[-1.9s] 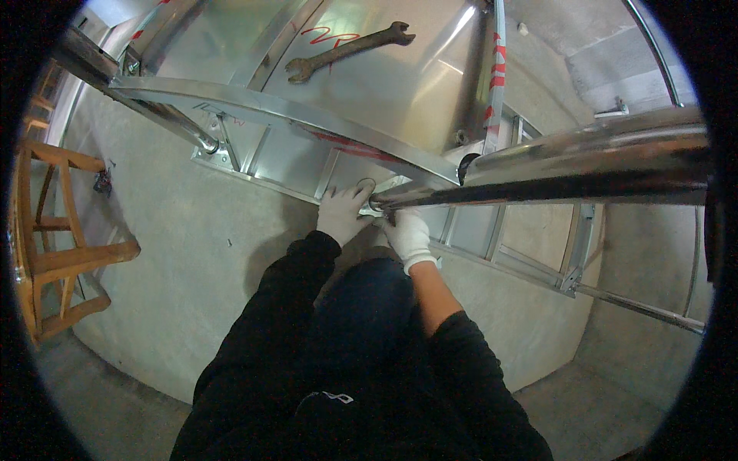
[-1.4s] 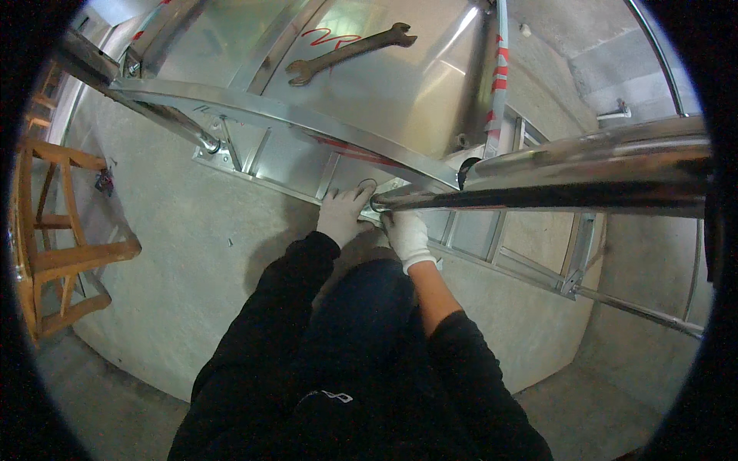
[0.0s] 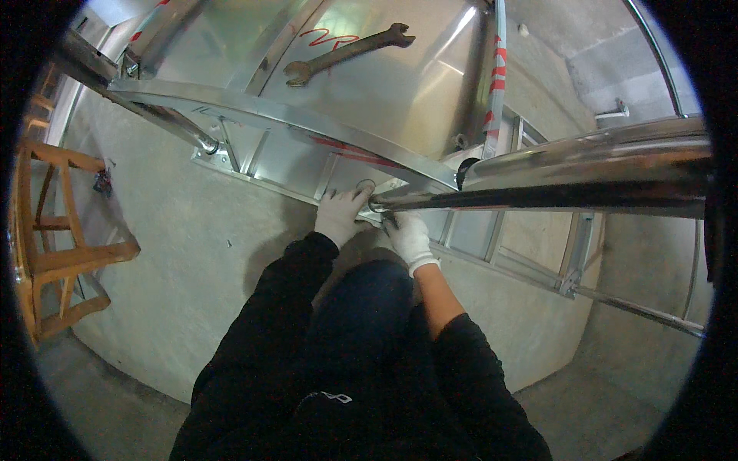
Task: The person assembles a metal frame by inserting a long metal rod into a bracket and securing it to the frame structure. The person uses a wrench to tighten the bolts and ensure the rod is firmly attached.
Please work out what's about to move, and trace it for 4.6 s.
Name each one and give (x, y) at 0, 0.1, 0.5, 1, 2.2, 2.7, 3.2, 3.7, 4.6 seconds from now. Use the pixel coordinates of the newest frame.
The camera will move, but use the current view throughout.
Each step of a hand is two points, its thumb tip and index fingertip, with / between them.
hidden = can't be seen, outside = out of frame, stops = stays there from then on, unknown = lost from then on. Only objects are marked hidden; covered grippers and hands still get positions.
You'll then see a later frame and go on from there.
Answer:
left hand: (368, 228)/(372, 186) (369, 227)/(372, 186) (368, 226)/(372, 188) (366, 226)/(371, 186) (354, 216)/(369, 187) (354, 212)/(362, 191) (359, 211)/(367, 191) stops

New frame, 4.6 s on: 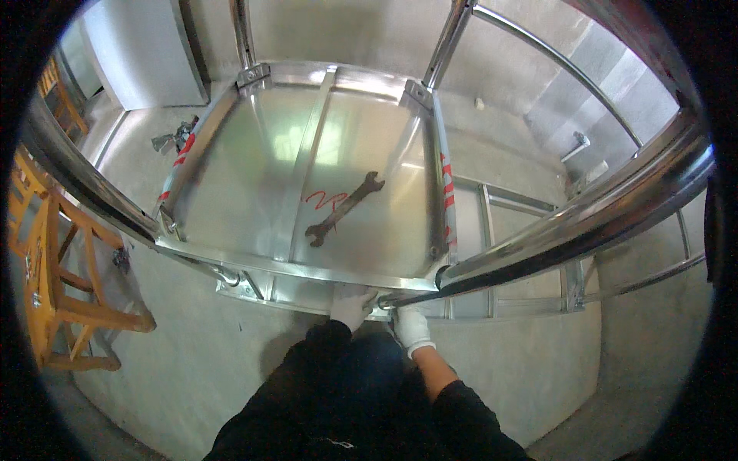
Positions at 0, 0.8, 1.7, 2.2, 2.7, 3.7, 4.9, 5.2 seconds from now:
small metal bolt: (240, 327) (240, 327) (240, 327) (236, 328) (344, 308) (365, 304) (360, 311) hidden
left hand: (370, 311)/(372, 296) (370, 308)/(372, 292) (282, 346)/(279, 334) (239, 333)/(234, 323) (353, 307)/(352, 303) (368, 305)/(361, 301) (365, 317)/(363, 299) (365, 323)/(364, 300)

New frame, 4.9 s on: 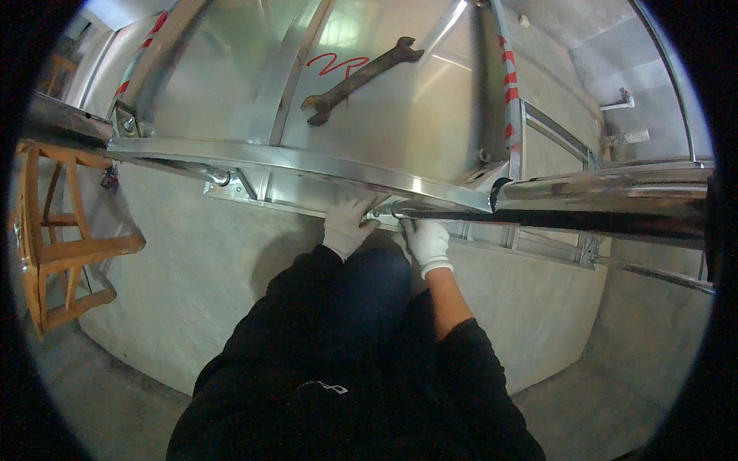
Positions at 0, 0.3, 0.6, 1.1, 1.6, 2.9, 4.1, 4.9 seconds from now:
left hand: (373, 224)/(373, 203) (372, 231)/(374, 204) (375, 230)/(377, 203) (376, 221)/(379, 207) (378, 217)/(378, 207) (360, 212)/(361, 205) stops
right hand: (406, 224)/(414, 222) (405, 224)/(414, 223) (401, 228)/(411, 228) (394, 234)/(402, 224) (383, 220)/(385, 211) (372, 217)/(373, 214) (378, 217)/(380, 211) (380, 218)/(379, 214)

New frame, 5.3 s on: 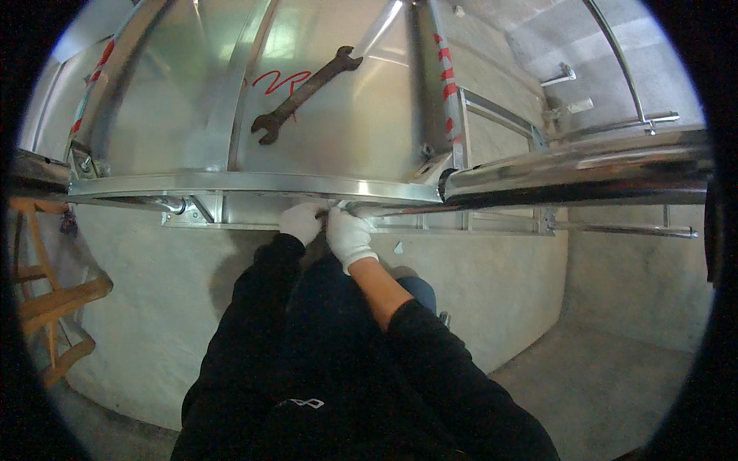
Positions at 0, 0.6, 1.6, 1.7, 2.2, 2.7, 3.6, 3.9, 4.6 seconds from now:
right hand: (336, 222)/(336, 220) (335, 222)/(334, 216) (336, 223)/(334, 215) (336, 222)/(335, 215) (334, 221)/(332, 216) (335, 224)/(335, 220) (332, 219)/(331, 215) (331, 221)/(331, 220) (373, 225)/(376, 221)

